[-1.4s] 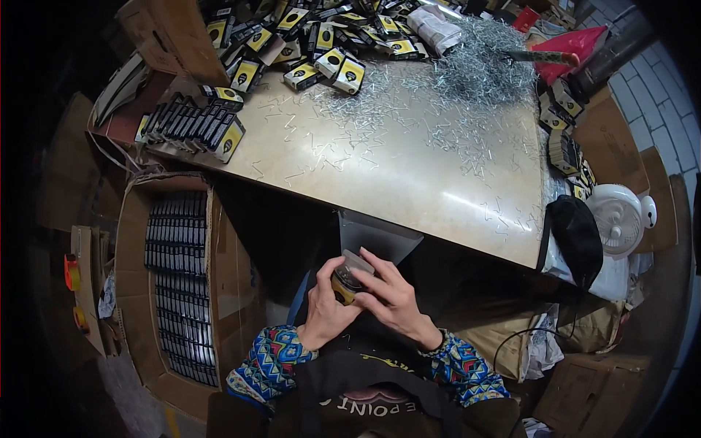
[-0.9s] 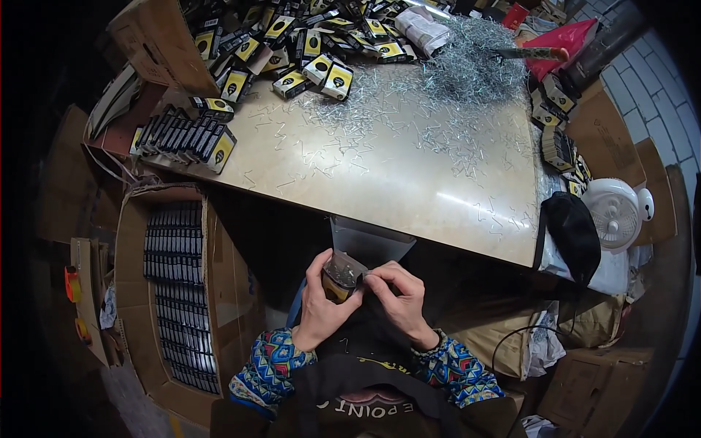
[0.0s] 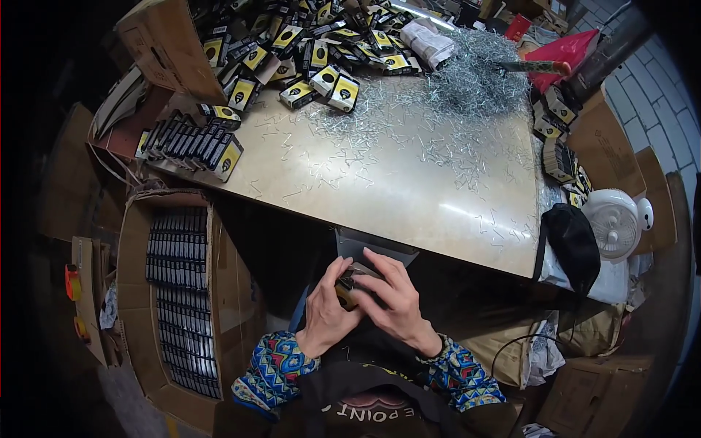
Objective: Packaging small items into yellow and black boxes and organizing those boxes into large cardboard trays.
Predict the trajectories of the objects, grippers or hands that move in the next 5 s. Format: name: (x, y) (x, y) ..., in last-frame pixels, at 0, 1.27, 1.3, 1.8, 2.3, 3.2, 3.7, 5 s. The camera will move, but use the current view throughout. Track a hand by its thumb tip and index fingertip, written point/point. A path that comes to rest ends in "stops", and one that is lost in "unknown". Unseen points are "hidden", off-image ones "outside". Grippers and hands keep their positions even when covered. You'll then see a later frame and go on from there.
yellow and black box: (350, 285) (349, 284) (350, 284) (354, 277) (288, 172) (235, 159) stops
yellow and black box: (343, 93) (343, 93) (343, 93) (343, 93) (343, 93) (326, 184) (348, 313) (344, 300)
left hand: (367, 297)/(339, 258) (361, 293)/(343, 264) (361, 293)/(343, 265) (367, 286)/(346, 255) (294, 175)/(285, 156) (315, 165)/(326, 164) (350, 303)/(350, 293) (358, 311)/(331, 275)
right hand: (356, 294)/(359, 276) (359, 288)/(357, 273) (359, 288)/(357, 273) (372, 277)/(371, 266) (364, 199)/(360, 178) (417, 180)/(420, 160) (357, 220)/(366, 192) (350, 314)/(351, 290)

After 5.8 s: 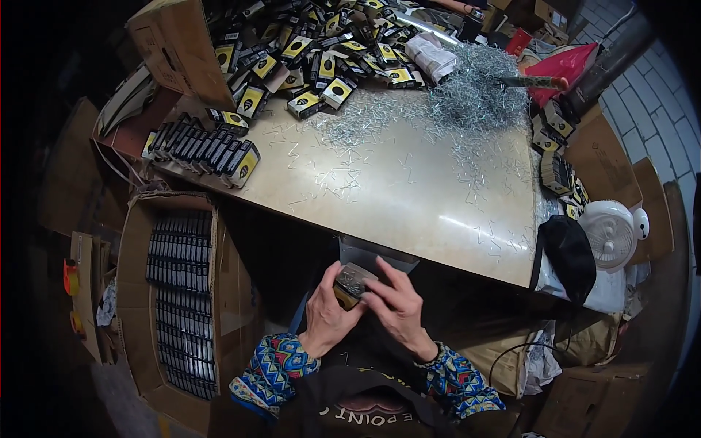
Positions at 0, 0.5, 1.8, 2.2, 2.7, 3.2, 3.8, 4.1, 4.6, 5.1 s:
yellow and black box: (350, 287) (358, 295) (418, 210) (332, 177) (260, 153) stops
yellow and black box: hidden hidden hidden hidden (283, 73) (296, 276) (350, 319) (350, 317) (346, 326) (355, 293)
left hand: (364, 298)/(338, 263) (372, 311)/(350, 265) (362, 265)/(345, 235) (267, 144)/(264, 117) (275, 87)/(281, 54) (285, 257)/(296, 251) (353, 309)/(351, 299) (357, 320)/(349, 305) (352, 336)/(342, 296) (363, 307)/(343, 271)
right hand: (368, 291)/(369, 279) (362, 296)/(361, 273) (417, 237)/(416, 221) (356, 149)/(358, 132) (418, 190)/(417, 172) (409, 191)/(412, 165) (364, 260)/(360, 225) (389, 256)/(377, 246) (364, 315)/(361, 305) (361, 303)/(366, 278)

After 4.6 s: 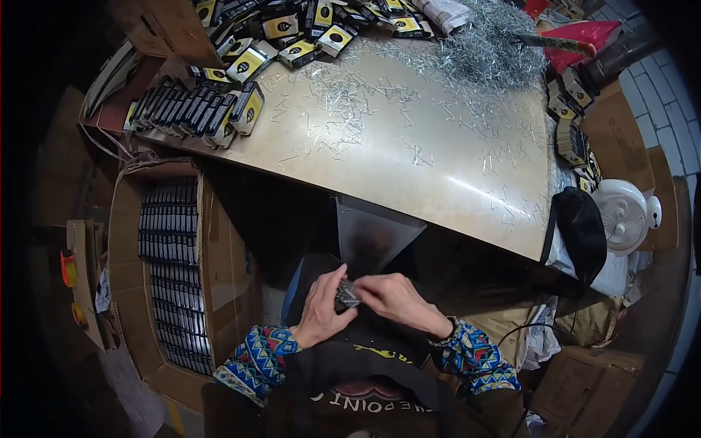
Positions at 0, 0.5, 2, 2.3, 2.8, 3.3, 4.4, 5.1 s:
yellow and black box: (345, 296) (355, 262) (348, 252) (359, 258) (356, 254) (354, 248) (338, 225) hidden
yellow and black box: (335, 38) (335, 38) (335, 38) (335, 38) (335, 38) (335, 38) (335, 38) (318, 20)
yellow and black box: (298, 53) (298, 53) (298, 53) (298, 53) (298, 53) (298, 53) (298, 53) (339, 47)
left hand: (351, 306)/(341, 263) (364, 276)/(342, 237) (365, 266)/(337, 225) (365, 271)/(353, 229) (367, 266)/(351, 233) (363, 258)/(347, 226) (346, 239)/(331, 202) (327, 57)/(328, 33)
right hand: (364, 285)/(361, 273) (361, 273)/(367, 245) (377, 258)/(375, 249) (370, 253)/(366, 244) (370, 261)/(368, 242) (364, 253)/(367, 226) (350, 230)/(349, 219) (436, 150)/(448, 129)

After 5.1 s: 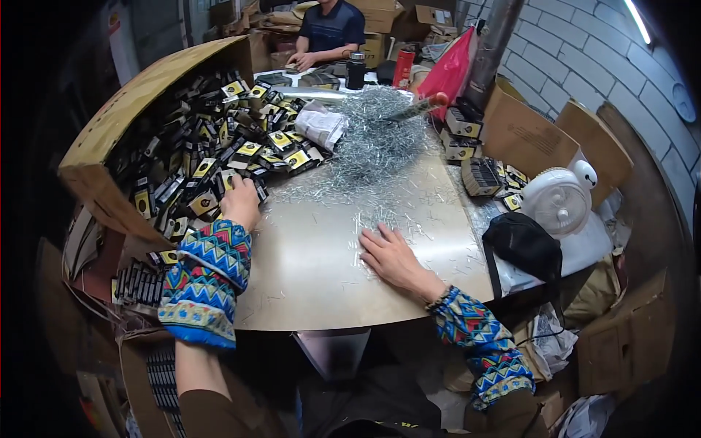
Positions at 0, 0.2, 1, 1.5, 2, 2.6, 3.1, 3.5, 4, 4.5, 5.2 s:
yellow and black box: (232, 182) (238, 187) (312, 386) (344, 389) (337, 383) (335, 396) (325, 368) (324, 350) (317, 339) (336, 322) (316, 325)
yellow and black box: (254, 207) (262, 202) (230, 220) stops
left hand: (252, 209)/(245, 188) (256, 228)/(247, 197) (298, 373)/(305, 369) (339, 382)/(340, 374) (362, 388)/(335, 373) (353, 403)/(333, 383) (347, 374)/(313, 347) (338, 354)/(309, 329) (341, 343)/(307, 317) (280, 319)/(240, 293) (336, 340)/(303, 312)
right hand: (363, 256)/(367, 233) (378, 257)/(377, 238) (338, 280)/(331, 257) (338, 352)/(322, 333) (356, 386)/(336, 376) (347, 394)/(340, 385) (340, 360)/(335, 346) (332, 350)/(326, 336) (336, 334)/(333, 324) (361, 304)/(360, 302) (354, 295)/(342, 289)

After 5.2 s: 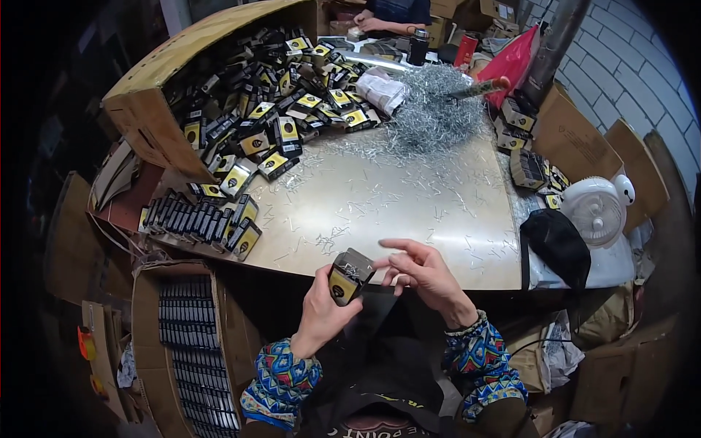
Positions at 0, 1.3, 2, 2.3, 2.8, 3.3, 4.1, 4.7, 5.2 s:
yellow and black box: (347, 278) (355, 298) (360, 303) (362, 308) (361, 302) (360, 302) (356, 298) (357, 303) (358, 304)
left hand: (362, 300)/(335, 265) (367, 312)/(341, 273) (368, 319)/(348, 276) (369, 322)/(350, 277) (372, 319)/(344, 273) (372, 317)/(349, 276) (364, 317)/(340, 273) (369, 320)/(348, 277) (374, 316)/(346, 277)
right hand: (392, 253)/(380, 247) (375, 287)/(371, 282) (375, 284)/(374, 281) (365, 296)/(363, 289) (385, 284)/(383, 273) (369, 304)/(367, 291) (369, 289)/(369, 285) (374, 294)/(368, 287) (372, 308)/(371, 293)

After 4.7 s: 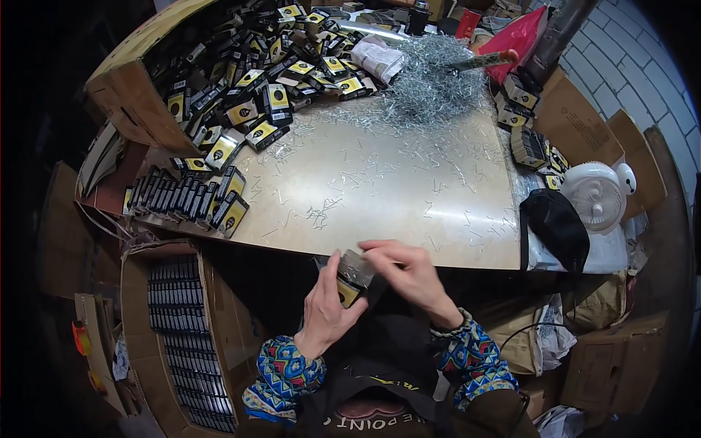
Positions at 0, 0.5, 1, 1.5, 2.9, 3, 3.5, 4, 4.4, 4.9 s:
yellow and black box: (350, 280) (352, 281) (351, 284) (354, 279) hidden hidden (249, 195) stops
yellow and black box: (264, 134) (264, 134) (264, 134) (264, 134) (286, 148) (286, 148) (309, 204) (342, 330) (349, 335) (342, 333)
left hand: (363, 297)/(341, 252) (368, 293)/(339, 252) (365, 292)/(342, 262) (366, 286)/(345, 257) (282, 163)/(268, 136) (281, 167)/(270, 139) (290, 177)/(304, 173) (342, 317)/(340, 311) (349, 326)/(344, 316) (352, 342)/(334, 314)
right hand: (369, 270)/(362, 263) (366, 285)/(366, 269) (359, 284)/(357, 269) (364, 284)/(359, 272) (432, 171)/(438, 152) (426, 172)/(432, 154) (400, 193)/(407, 166) (343, 219)/(342, 197) (358, 287)/(349, 261) (353, 344)/(340, 331)

